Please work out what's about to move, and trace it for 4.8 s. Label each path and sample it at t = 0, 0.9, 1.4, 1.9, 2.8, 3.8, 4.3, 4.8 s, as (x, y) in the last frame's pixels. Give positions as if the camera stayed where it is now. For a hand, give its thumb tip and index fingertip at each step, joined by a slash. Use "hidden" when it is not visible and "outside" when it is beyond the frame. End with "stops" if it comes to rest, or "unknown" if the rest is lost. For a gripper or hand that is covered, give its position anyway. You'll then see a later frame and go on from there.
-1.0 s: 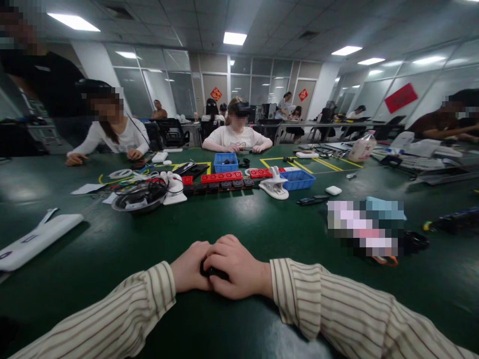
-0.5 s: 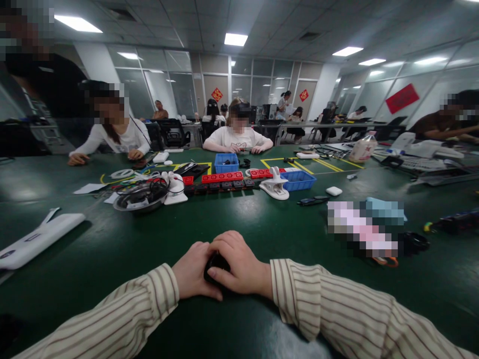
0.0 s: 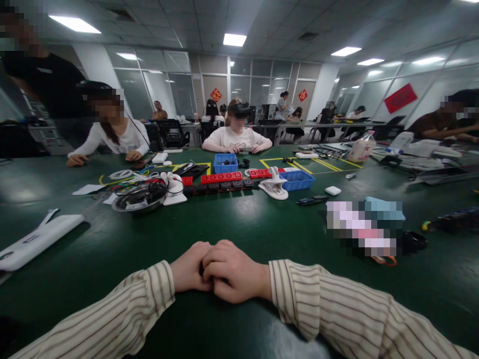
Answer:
black round screw cap: (205, 268) (210, 272) (216, 264) (207, 271) (208, 273) (204, 270) (216, 266) (204, 272)
right hand: (214, 281)/(208, 284) (211, 280)/(205, 278) (203, 280)/(207, 257) (210, 286)/(205, 281) (208, 285)/(205, 277) (213, 286)/(206, 284) (201, 286)/(211, 261) (213, 287)/(207, 288)

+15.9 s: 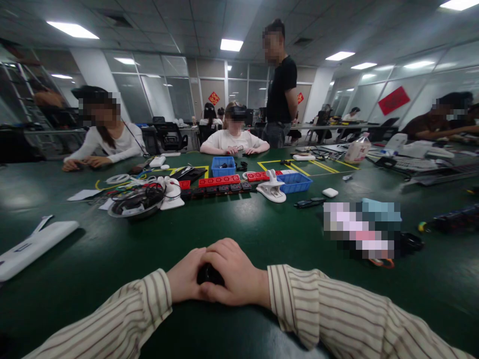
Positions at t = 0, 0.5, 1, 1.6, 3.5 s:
black round screw cap: (211, 273) (206, 280) (213, 271) (248, 239) hidden
black round threaded housing: (204, 278) (205, 276) (206, 275) (215, 272) (261, 246)
left hand: (217, 297)/(222, 264) (211, 290)/(218, 272) (218, 295)/(218, 266) (218, 289)/(217, 269) (206, 256)/(219, 254)
right hand: (201, 291)/(202, 266) (205, 291)/(203, 281) (198, 295)/(211, 265) (242, 241)/(249, 235) unknown

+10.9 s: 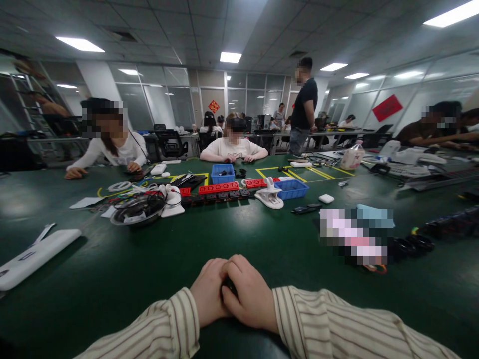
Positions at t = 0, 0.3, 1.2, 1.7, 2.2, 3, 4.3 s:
black round housing with cap: (228, 285) (228, 275) (227, 280) (227, 285) (230, 281) stops
left hand: (236, 299)/(238, 276) (230, 286)/(230, 272) (229, 308)/(230, 264) (228, 298)/(229, 279) (236, 304)/(226, 272) (236, 303)/(231, 269) (235, 302)/(228, 277)
right hand: (226, 289)/(223, 283) (225, 276)/(230, 268) (224, 292)/(228, 270) (230, 297)/(222, 286) (219, 295)/(225, 271) (222, 301)/(218, 273) (221, 294)/(227, 269)

